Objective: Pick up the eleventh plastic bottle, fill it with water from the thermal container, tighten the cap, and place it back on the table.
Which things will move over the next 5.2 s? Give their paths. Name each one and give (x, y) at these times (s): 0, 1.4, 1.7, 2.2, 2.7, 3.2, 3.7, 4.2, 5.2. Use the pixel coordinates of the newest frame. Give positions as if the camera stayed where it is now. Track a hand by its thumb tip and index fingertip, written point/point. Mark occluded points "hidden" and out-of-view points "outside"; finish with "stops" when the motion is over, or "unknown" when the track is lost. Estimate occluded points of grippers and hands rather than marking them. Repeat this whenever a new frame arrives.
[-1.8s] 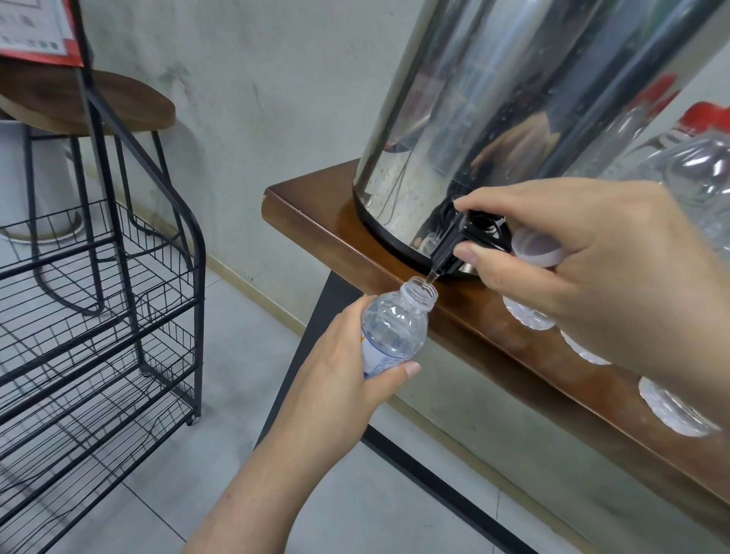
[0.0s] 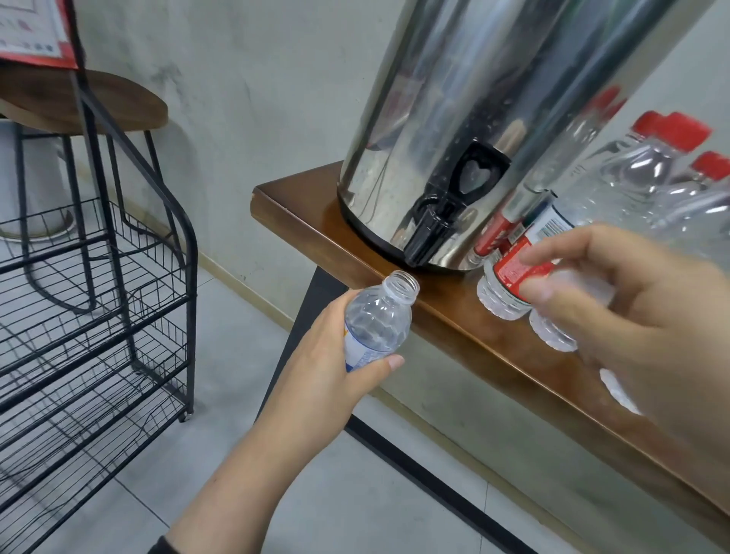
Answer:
clear bottle with pale blue label: (371, 331) hidden hidden hidden hidden hidden outside outside hidden
white bottle cap: (579, 286) hidden hidden hidden hidden hidden hidden outside hidden

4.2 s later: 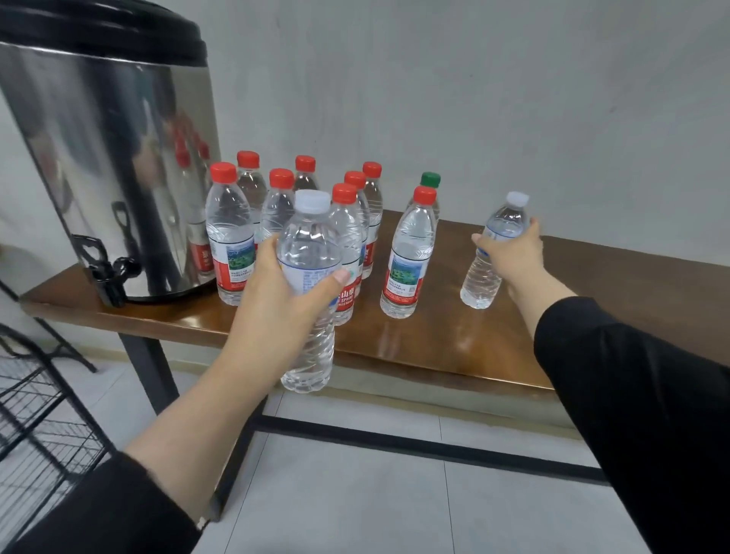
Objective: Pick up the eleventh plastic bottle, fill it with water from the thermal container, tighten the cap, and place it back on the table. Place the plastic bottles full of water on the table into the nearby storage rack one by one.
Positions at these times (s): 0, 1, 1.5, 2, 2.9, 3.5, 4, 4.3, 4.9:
clear bottle with pale blue label: (309, 291) outside outside outside outside outside outside outside outside
white bottle cap: (311, 201) outside hidden outside outside outside outside outside outside
white-capped bottle with blue label: (494, 251) hidden outside outside outside outside outside outside outside
left hand: (342, 271)/(303, 235) outside outside outside outside outside outside outside outside
right hand: (470, 232)/(524, 219) (133, 344)/(196, 245) outside outside outside outside outside outside outside

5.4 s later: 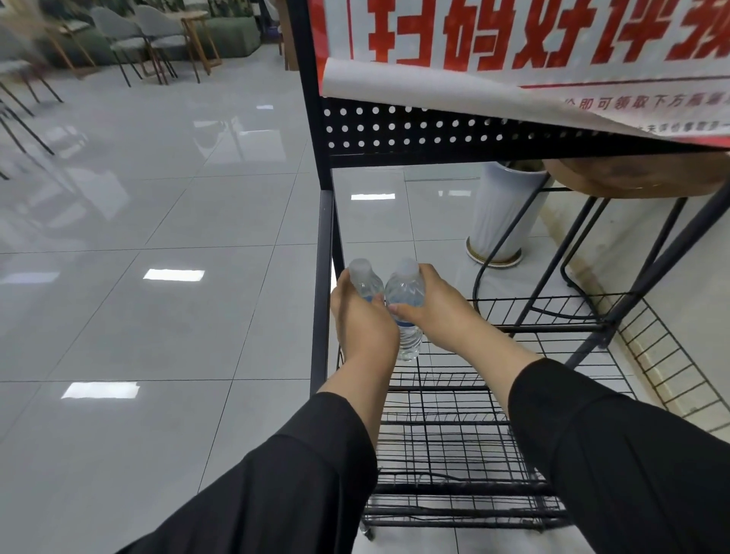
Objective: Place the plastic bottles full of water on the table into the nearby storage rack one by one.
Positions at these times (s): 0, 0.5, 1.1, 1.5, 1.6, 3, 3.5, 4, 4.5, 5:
clear bottle with pale blue label: (368, 292) (367, 292) (350, 319) stops
white bottle cap: (359, 267) (360, 269) (342, 288) stops
white-capped bottle with blue label: (405, 308) (407, 308) (393, 318) stops
red-capped water bottle: hidden hidden hidden hidden hidden hidden hidden hidden (385, 495) (358, 518)
red-capped water bottle: hidden hidden hidden hidden hidden hidden hidden hidden (498, 446) (458, 487)
left hand: (370, 293)/(354, 268) (368, 290)/(343, 261) (455, 335)/(451, 308) unknown
right hand: (389, 306)/(407, 269) (384, 318)/(413, 264) (557, 337)/(586, 314) unknown

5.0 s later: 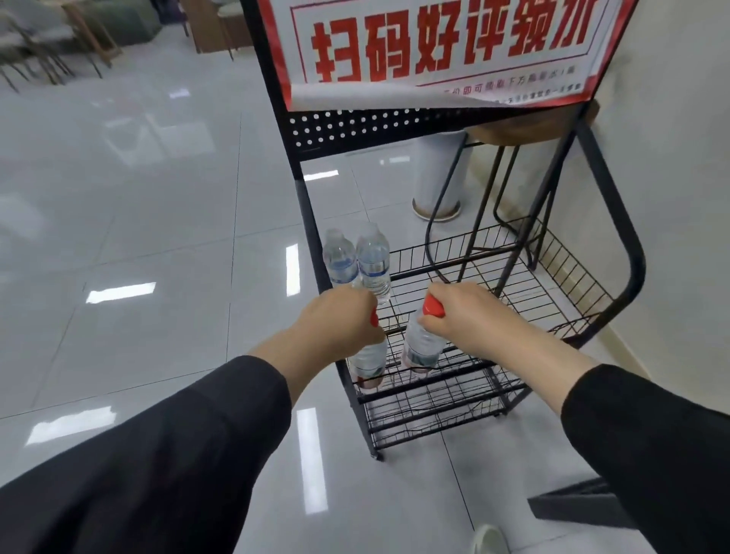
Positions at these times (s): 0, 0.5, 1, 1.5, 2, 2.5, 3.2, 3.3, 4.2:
red-capped water bottle: (368, 356) (352, 372) (333, 330) (329, 327) (331, 328) (327, 338) stops
red-capped water bottle: (423, 340) (383, 363) (354, 306) (349, 302) (350, 301) (339, 298) stops
left hand: (378, 326)/(364, 321) (362, 334)/(347, 332) (331, 294)/(324, 294) (314, 280)/(318, 282) (327, 291)/(326, 282) (355, 254)/(349, 244) unknown
right hand: (419, 315)/(435, 312) (391, 329)/(406, 321) (358, 288)/(369, 278) (346, 287)/(361, 267) (338, 286)/(366, 266) (383, 260)/(398, 249) unknown

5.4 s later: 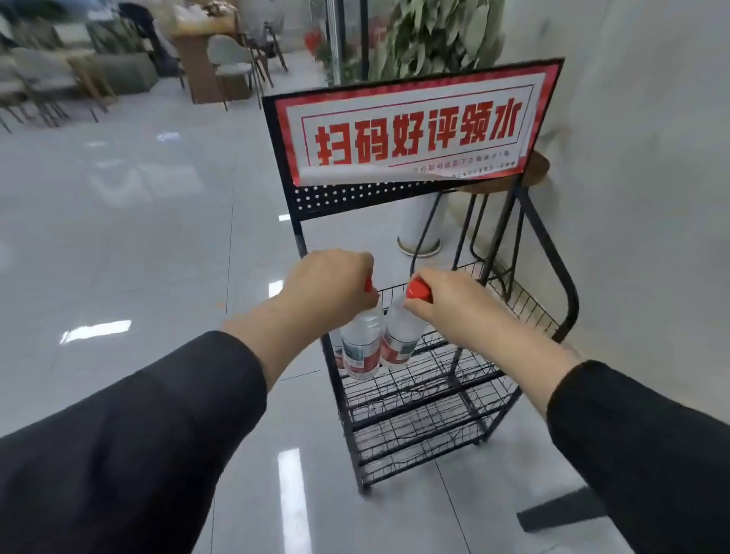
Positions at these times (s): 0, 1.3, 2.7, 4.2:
red-capped water bottle: (362, 334) (351, 362) hidden (351, 360)
red-capped water bottle: (404, 327) (379, 349) hidden (379, 349)
left hand: (376, 291)/(361, 279) (355, 338)/(350, 325) unknown
right hand: (401, 299)/(413, 293) (373, 335)/(377, 319) unknown

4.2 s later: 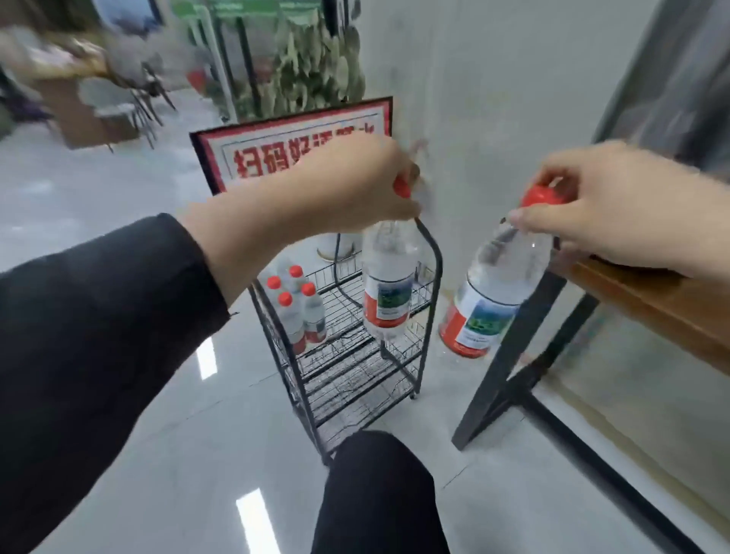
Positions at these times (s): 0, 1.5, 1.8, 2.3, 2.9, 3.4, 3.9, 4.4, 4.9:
red-capped water bottle: (390, 268) (329, 262) (323, 262) (314, 274) (315, 276) (319, 264) hidden hidden hidden
red-capped water bottle: (493, 280) (354, 262) (346, 262) (329, 264) (329, 262) (333, 256) hidden hidden hidden
left hand: (419, 204)/(390, 203) (334, 239)/(323, 235) (326, 242)/(323, 237) (308, 255)/(306, 250) (317, 259)/(308, 247) (347, 219)/(343, 211) (625, 213)/(614, 205) outside outside
right hand: (500, 217)/(526, 215) (349, 248)/(355, 242) (343, 249)/(345, 242) (321, 251)/(320, 244) (319, 249)/(320, 233) (375, 225)/(380, 222) (658, 209)/(663, 192) outside outside

